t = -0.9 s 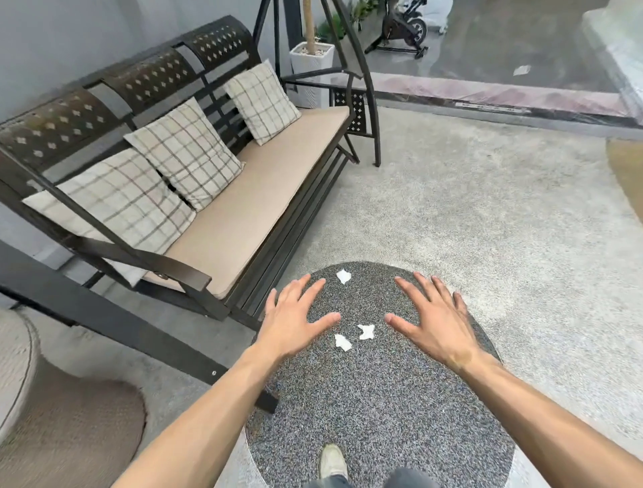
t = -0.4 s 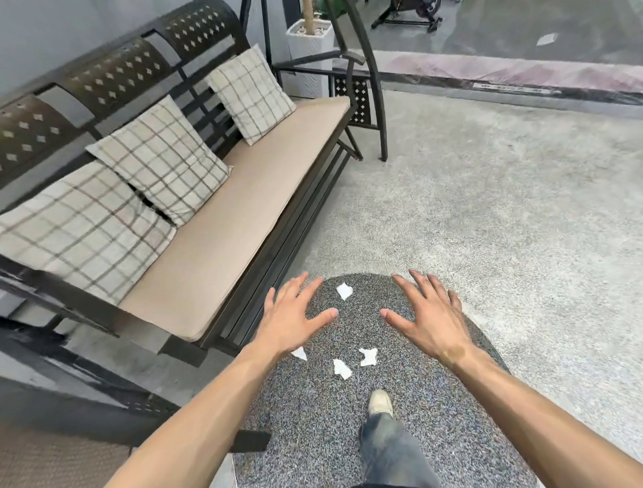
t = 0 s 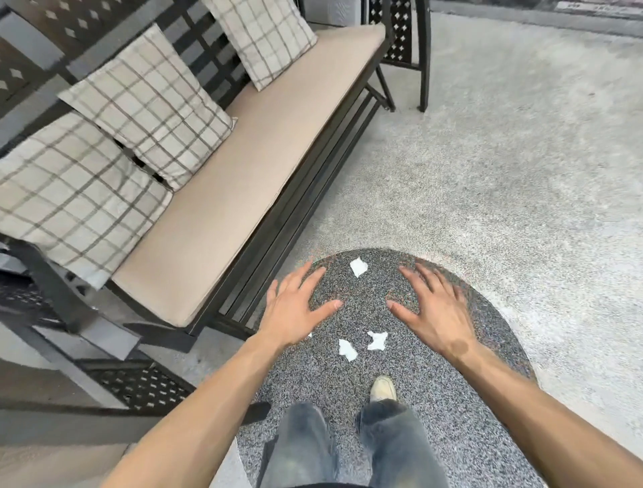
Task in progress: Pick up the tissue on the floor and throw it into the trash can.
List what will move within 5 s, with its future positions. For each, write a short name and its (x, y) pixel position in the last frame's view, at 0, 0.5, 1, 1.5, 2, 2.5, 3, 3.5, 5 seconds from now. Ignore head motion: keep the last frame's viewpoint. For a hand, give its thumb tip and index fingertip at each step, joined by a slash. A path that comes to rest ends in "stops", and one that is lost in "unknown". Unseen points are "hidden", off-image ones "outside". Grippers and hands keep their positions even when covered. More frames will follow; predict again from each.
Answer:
small crumpled white tissue: (309, 335) (308, 331) (307, 328) (317, 328) (333, 338) (348, 348) (347, 345) (342, 327) (356, 129)
white tissue: (348, 350) (348, 350) (348, 350) (348, 350) (351, 360) (347, 367) (348, 363) (350, 346) (406, 156)
white tissue: (377, 341) (377, 341) (371, 340) (376, 351) (372, 312) (365, 291) (360, 281) (366, 290) (466, 215)
white tissue: (359, 267) (359, 267) (359, 267) (359, 267) (359, 267) (357, 267) (359, 271) (367, 280) (487, 173)
left hand: (340, 300)/(324, 264) (329, 314)/(322, 297) (310, 331)/(306, 319) (315, 330)/(321, 324) (345, 353)/(359, 352) (335, 361)/(343, 359) (339, 358)/(345, 356) (342, 339)/(346, 339) (383, 156)/(393, 150)
right hand: (388, 301)/(404, 264) (368, 322)/(375, 303) (369, 341)/(369, 325) (374, 347)/(369, 334) (375, 308)/(366, 298) (371, 282)/(356, 268) (362, 275)/(361, 272) (373, 281)/(368, 279) (516, 203)/(504, 191)

